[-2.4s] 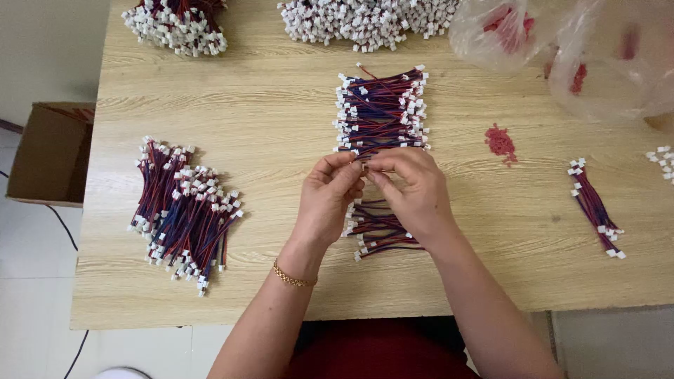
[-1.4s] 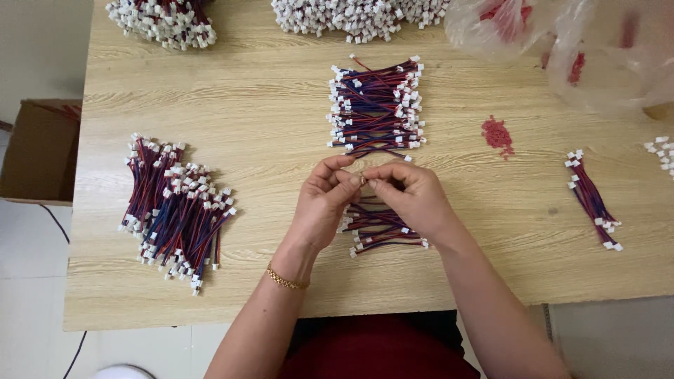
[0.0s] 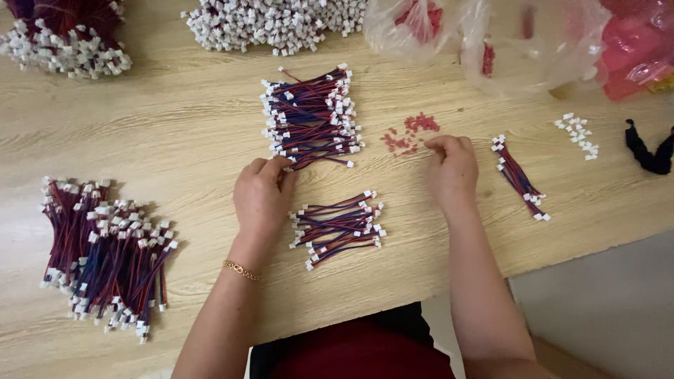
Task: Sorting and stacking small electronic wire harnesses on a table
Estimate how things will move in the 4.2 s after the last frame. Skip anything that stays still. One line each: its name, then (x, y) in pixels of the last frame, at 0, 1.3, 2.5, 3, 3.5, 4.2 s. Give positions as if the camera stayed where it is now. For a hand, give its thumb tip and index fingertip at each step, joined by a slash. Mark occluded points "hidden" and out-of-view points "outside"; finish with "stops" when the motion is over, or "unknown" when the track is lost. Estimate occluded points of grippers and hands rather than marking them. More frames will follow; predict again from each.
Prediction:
red and blue wire harness with white plugs: (319, 156) (317, 159) (332, 166) (324, 186) (329, 193) (332, 201)
left hand: (292, 175)/(288, 165) (283, 165)/(285, 161) (294, 183)/(295, 172) (297, 186)/(284, 168) (301, 189)/(291, 168) (305, 201)/(298, 179)
right hand: (439, 155)/(429, 147) (395, 163)/(395, 155) (306, 191)/(300, 180) (302, 185)/(295, 184) (304, 194)/(306, 187) (312, 202)/(305, 195)

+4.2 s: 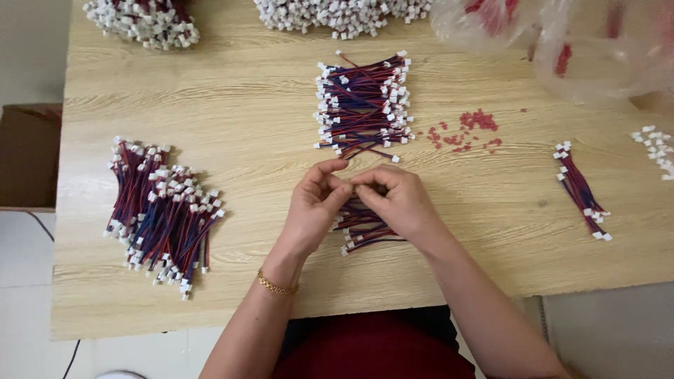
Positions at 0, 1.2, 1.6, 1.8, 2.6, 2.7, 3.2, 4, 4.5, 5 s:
red and blue wire harness with white plugs: hidden (370, 145) (370, 146) (369, 147) (378, 176) (379, 178) (379, 182) (383, 188) (377, 191) (377, 191)
left hand: (350, 187)/(345, 164) (341, 157)/(339, 148) (338, 156)/(338, 153) (342, 158)/(342, 150) (351, 174)/(351, 165) (351, 174)/(348, 161) (349, 173)/(345, 160) (354, 192)/(354, 177) (329, 178)/(326, 163) (343, 174)/(334, 160)
right hand: (358, 188)/(352, 181) (415, 148)/(420, 141) (405, 156)/(401, 153) (400, 160)/(399, 154) (362, 174)/(361, 169) (359, 177)/(358, 170) (353, 179)/(357, 172) (367, 186)/(359, 178) (428, 141)/(432, 136) (425, 140)/(430, 139)

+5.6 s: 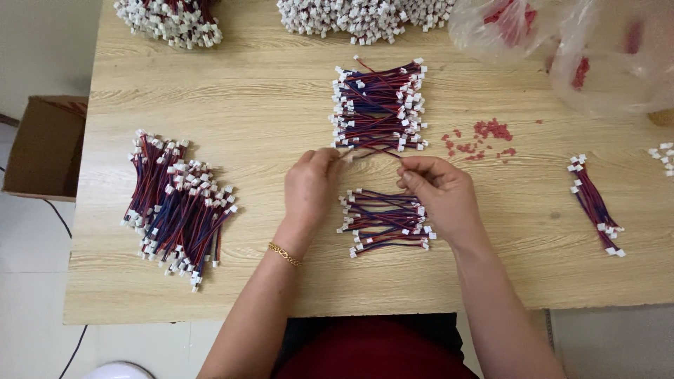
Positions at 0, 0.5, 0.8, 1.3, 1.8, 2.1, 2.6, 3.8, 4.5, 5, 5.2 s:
red and blue wire harness with white plugs: (376, 152) (391, 172) (391, 179) (392, 181) (387, 178) (379, 188) (397, 188) (391, 190) stops
left hand: (341, 162)/(338, 156) (358, 171)/(361, 162) (361, 175)/(358, 161) (362, 177)/(358, 160) (367, 179)/(360, 159) (372, 180)/(364, 162) (366, 184)/(359, 170) (364, 183)/(357, 164) (363, 185)/(359, 166) (349, 175)/(350, 165) (356, 175)/(348, 162)
right hand: (402, 174)/(404, 161) (374, 170)/(370, 160) (373, 175)/(366, 167) (376, 176)/(373, 170) (378, 162)/(378, 156) (378, 163)/(379, 158) (377, 172)/(379, 167) (368, 183)/(368, 177) (370, 186)/(365, 176) (455, 161)/(458, 153) (449, 156)/(453, 150)

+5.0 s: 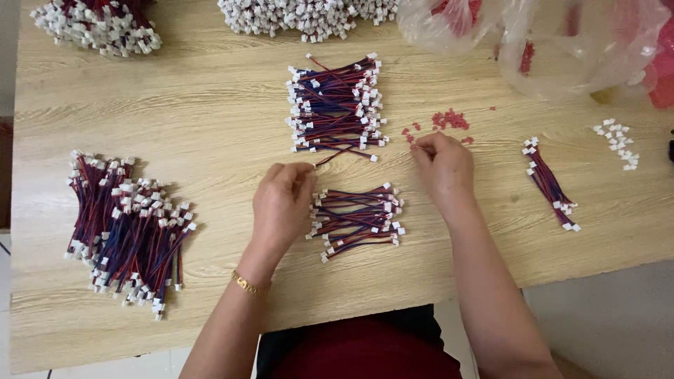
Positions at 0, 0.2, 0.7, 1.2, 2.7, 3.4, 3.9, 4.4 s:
red and blue wire harness with white plugs: (345, 149) (345, 149) (345, 149) hidden (337, 158) (337, 170) (351, 188) (349, 190)
red and blue wire harness with white plugs: (345, 149) (345, 150) (341, 152) (338, 151) (330, 153) stops
left hand: (310, 179)/(310, 170) (319, 179)/(309, 166) (307, 171)/(304, 164) (310, 169)/(305, 158) (307, 142)/(309, 134) (312, 166)/(315, 163) (324, 186)/(321, 175) (318, 187)/(314, 175)
right hand: (416, 155)/(418, 146) (411, 150)/(413, 144) (433, 149)/(438, 144) (388, 165)/(390, 159) (359, 171)/(360, 160) (340, 173)/(338, 164) (330, 184)/(329, 179) (325, 191)/(325, 177)

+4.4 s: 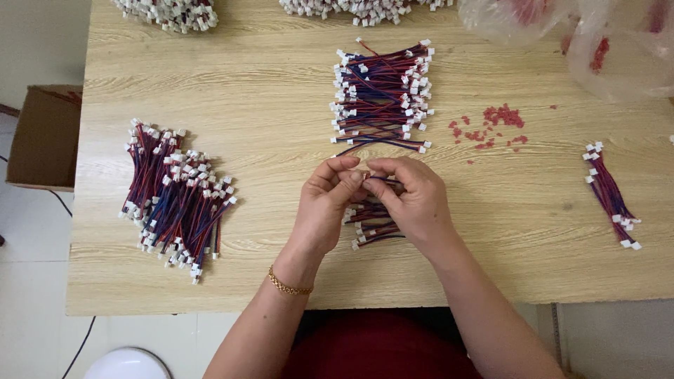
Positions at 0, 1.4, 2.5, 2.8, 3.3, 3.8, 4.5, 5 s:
red and blue wire harness with white plugs: (376, 141) (382, 141) (381, 142) (387, 159) (390, 167) (392, 172) (394, 181) (391, 187)
left hand: (358, 174)/(355, 163) (340, 144)/(336, 129) (336, 150)/(336, 143) (353, 164)/(354, 156) (356, 168)/(350, 153) (359, 170)/(352, 153) (364, 179)/(359, 162) (346, 180)/(346, 172)
right hand: (366, 179)/(368, 165) (371, 193)/(365, 187) (456, 162)/(459, 152) (385, 168)/(383, 162) (370, 168)/(365, 162) (369, 173)/(369, 165) (369, 182)/(364, 170) (460, 154)/(466, 142)

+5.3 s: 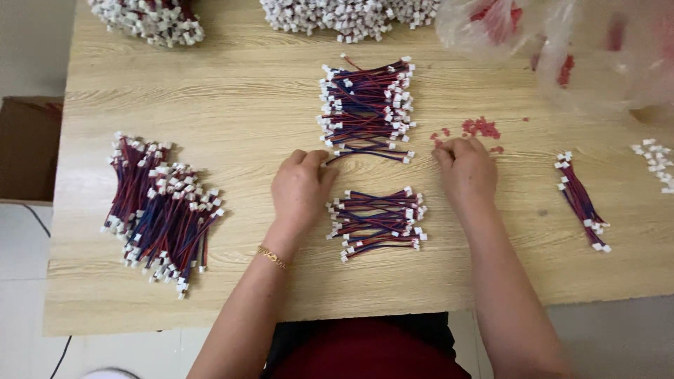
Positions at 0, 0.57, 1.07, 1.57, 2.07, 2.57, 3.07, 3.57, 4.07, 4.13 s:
red and blue wire harness with white plugs: (365, 152) (364, 152) (367, 157) (359, 162) (371, 179) (374, 187) (382, 197) (376, 187) stops
left hand: (334, 174)/(324, 159) (334, 162)/(332, 159) (326, 160)/(324, 156) (324, 163)/(315, 153) (342, 177)/(336, 161) (343, 176)/(338, 161) (354, 193)/(353, 177) (320, 164)/(313, 151) (324, 150)/(320, 144) (323, 149)/(318, 143)
right hand: (437, 152)/(443, 151) (404, 168)/(404, 157) (362, 176)/(356, 164) (356, 175)/(350, 164) (352, 181)/(348, 167) (356, 184)/(352, 176) (364, 194)/(358, 187) (437, 150)/(445, 152) (422, 162)/(428, 158) (417, 161)/(425, 155)

